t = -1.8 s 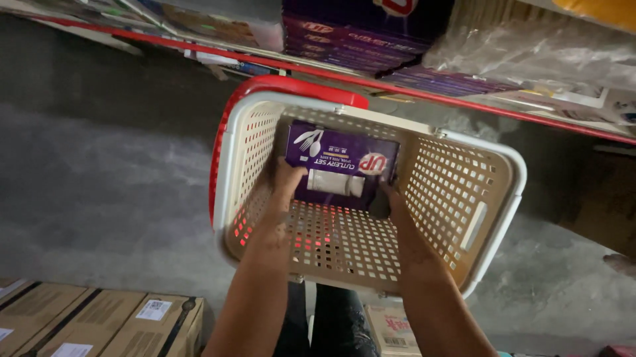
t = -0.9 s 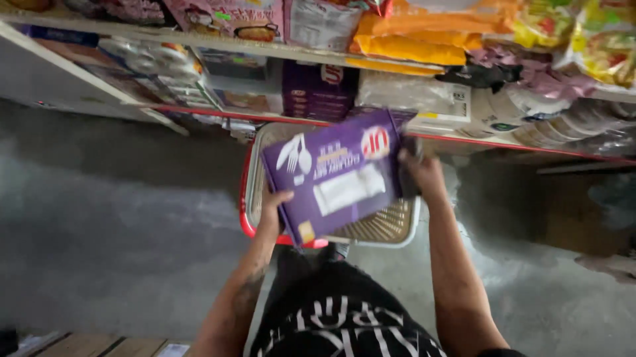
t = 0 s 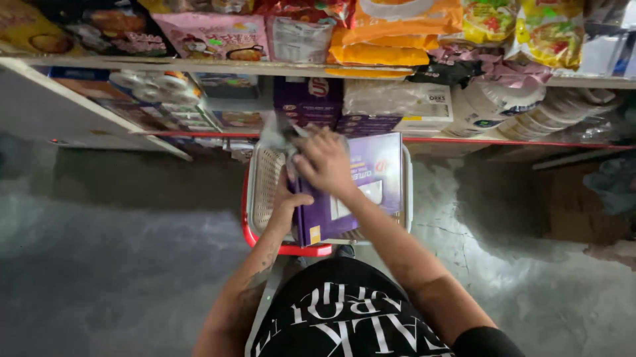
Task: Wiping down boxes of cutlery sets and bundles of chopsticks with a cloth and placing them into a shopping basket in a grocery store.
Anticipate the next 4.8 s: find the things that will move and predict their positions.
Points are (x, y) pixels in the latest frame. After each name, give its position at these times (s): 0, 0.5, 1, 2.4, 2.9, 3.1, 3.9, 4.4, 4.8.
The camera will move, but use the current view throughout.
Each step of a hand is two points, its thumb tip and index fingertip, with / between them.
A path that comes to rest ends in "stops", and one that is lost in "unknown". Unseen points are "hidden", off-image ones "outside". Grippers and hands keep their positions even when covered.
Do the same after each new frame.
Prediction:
purple cutlery set box: (352, 188) (326, 173) (362, 143) (379, 173) (352, 177) (361, 171) (386, 152) (361, 165) (366, 141)
gray cloth: (286, 137) (396, 198) (456, 116) (461, 120) (407, 184) (410, 190) (446, 164) (391, 137) (388, 138)
left hand: (309, 199)/(296, 160) (281, 189)/(278, 161) (284, 150)/(305, 143) (327, 178)/(328, 152) (321, 185)/(313, 163) (335, 185)/(326, 161) (368, 176)/(348, 147) (363, 170)/(341, 151) (351, 142)/(328, 121)
right hand: (312, 147)/(314, 138) (395, 189)/(385, 184) (455, 127)/(447, 105) (444, 131)/(457, 121) (395, 184)/(401, 177) (401, 186)/(403, 178) (470, 152)/(450, 142) (414, 140)/(412, 123) (395, 143)/(388, 136)

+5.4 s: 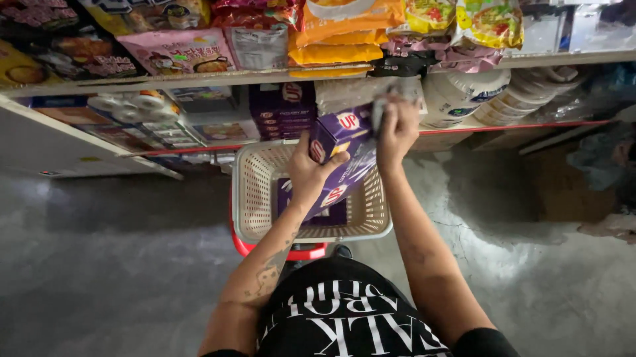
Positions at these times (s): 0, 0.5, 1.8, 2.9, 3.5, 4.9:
purple cutlery set box: (344, 154) (337, 160) (348, 179) (348, 200) (338, 193) (309, 132)
gray cloth: (390, 107) (380, 123) (392, 158) (349, 148) (335, 117) (360, 161)
left hand: (349, 154)/(324, 139) (343, 159)/(319, 147) (319, 185)/(308, 160) (326, 214)/(318, 174) (321, 216)/(315, 169) (280, 145)/(282, 133)
right hand: (388, 110)/(383, 104) (388, 119)/(380, 112) (395, 158)/(396, 137) (344, 161)/(356, 134) (348, 103)/(353, 108) (353, 156)/(349, 145)

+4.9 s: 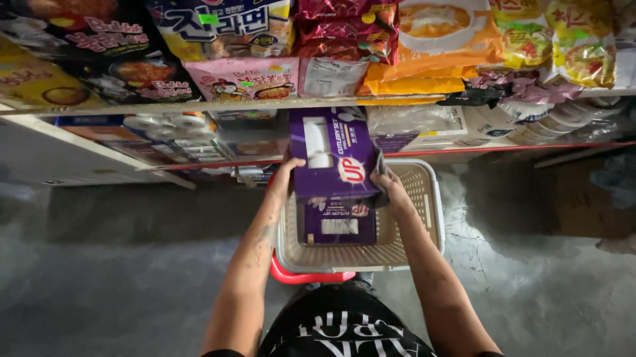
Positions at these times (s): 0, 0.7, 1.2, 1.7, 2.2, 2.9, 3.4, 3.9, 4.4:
purple cutlery set box: (333, 154) (335, 135) (332, 132) (331, 128) (332, 126) (315, 124) stops
purple cutlery set box: (340, 222) (340, 222) (340, 222) (340, 222) (340, 222) (340, 222) (340, 249) (338, 233) (342, 229)
gray cloth: (380, 180) (367, 182) (361, 188) (351, 171) (352, 165) (361, 229) (377, 251) (375, 252) (401, 238)
left hand: (300, 163)/(302, 150) (315, 174)/(295, 156) (304, 164)/(296, 158) (307, 156)/(294, 135) (307, 148)/(296, 126) (312, 212)/(309, 201) (305, 240)/(292, 240) (311, 223)/(287, 220) (297, 231)/(293, 219)
right hand: (373, 176)/(369, 164) (381, 173)/(377, 167) (366, 178)/(374, 160) (359, 159)/(370, 137) (359, 155)/(374, 132) (364, 212)/(363, 210) (367, 217)/(366, 220) (369, 231)/(365, 236) (393, 221)/(390, 219)

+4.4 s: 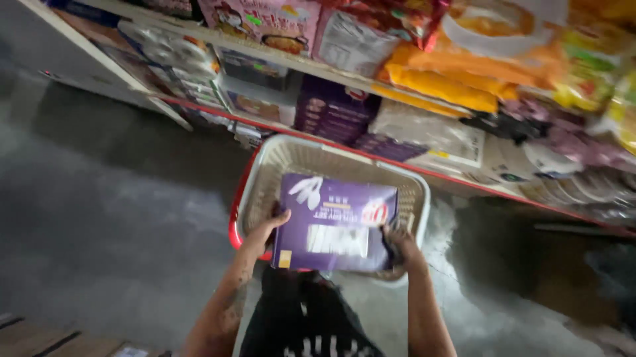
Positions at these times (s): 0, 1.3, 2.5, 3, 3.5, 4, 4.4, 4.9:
purple cutlery set box: (335, 223) (355, 211) (358, 191) (363, 206) (375, 211) (397, 206) (395, 211) (387, 255)
gray cloth: (392, 248) (410, 158) (436, 212) (399, 200) (402, 191) (377, 215) (385, 221) hidden
left hand: (290, 213)/(288, 199) (313, 222)/(305, 181) (277, 194)/(296, 182) (308, 202)/(336, 213) (356, 243)/(339, 175) (364, 204)/(340, 160) (375, 236)/(367, 172) (355, 270)/(385, 217)
right hand: (388, 228)/(386, 225) (390, 144)/(397, 140) (444, 184)/(413, 163) (442, 170)/(402, 149) (426, 162)/(409, 159) (405, 190)/(399, 182) (423, 192)/(398, 175) (390, 219)/(369, 207)

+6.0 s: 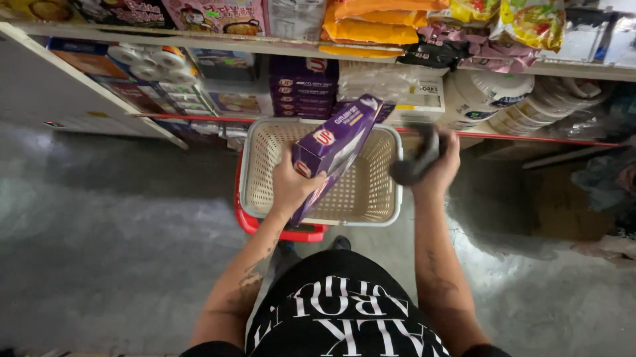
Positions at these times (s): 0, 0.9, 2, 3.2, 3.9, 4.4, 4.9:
purple cutlery set box: (336, 154) (323, 177) (326, 144) (327, 152) (358, 182) (336, 159) (347, 169)
gray cloth: (415, 159) (345, 124) (363, 185) (360, 118) (359, 144) (387, 141) (360, 166)
left hand: (324, 171)/(303, 146) (312, 183)/(292, 149) (295, 163)/(270, 142) (344, 157)/(319, 139) (345, 208)/(344, 169) (287, 149)/(294, 138) (319, 179)/(317, 152)
right hand: (451, 140)/(433, 132) (344, 140)/(350, 114) (379, 159)/(357, 149) (378, 128)/(377, 125) (395, 140)/(372, 138) (395, 142)/(384, 124) (340, 177)/(338, 152)

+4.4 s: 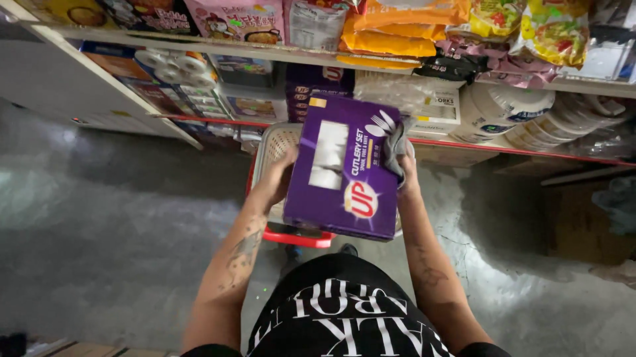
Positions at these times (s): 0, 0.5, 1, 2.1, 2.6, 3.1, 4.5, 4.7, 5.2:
purple cutlery set box: (345, 167) (355, 177) (357, 196) (337, 174) (326, 138) (331, 118) (335, 90) (336, 91) (333, 85)
gray cloth: (396, 151) (368, 175) (341, 144) (399, 146) (374, 213) (367, 177) (360, 136) stops
left hand: (297, 155)/(305, 144) (328, 186)/(326, 158) (337, 195)/(334, 165) (304, 188)/(295, 155) (285, 156)/(285, 123) (294, 113)/(299, 113) (306, 94)/(295, 84) (306, 90)/(297, 83) (303, 85)/(294, 83)
right hand: (405, 152)/(395, 134) (348, 184)/(348, 159) (338, 143)/(334, 117) (399, 143)/(395, 141) (365, 177)/(358, 167) (365, 140)/(359, 134) (366, 121)/(376, 91) (365, 119)/(371, 90) (360, 122)/(369, 84)

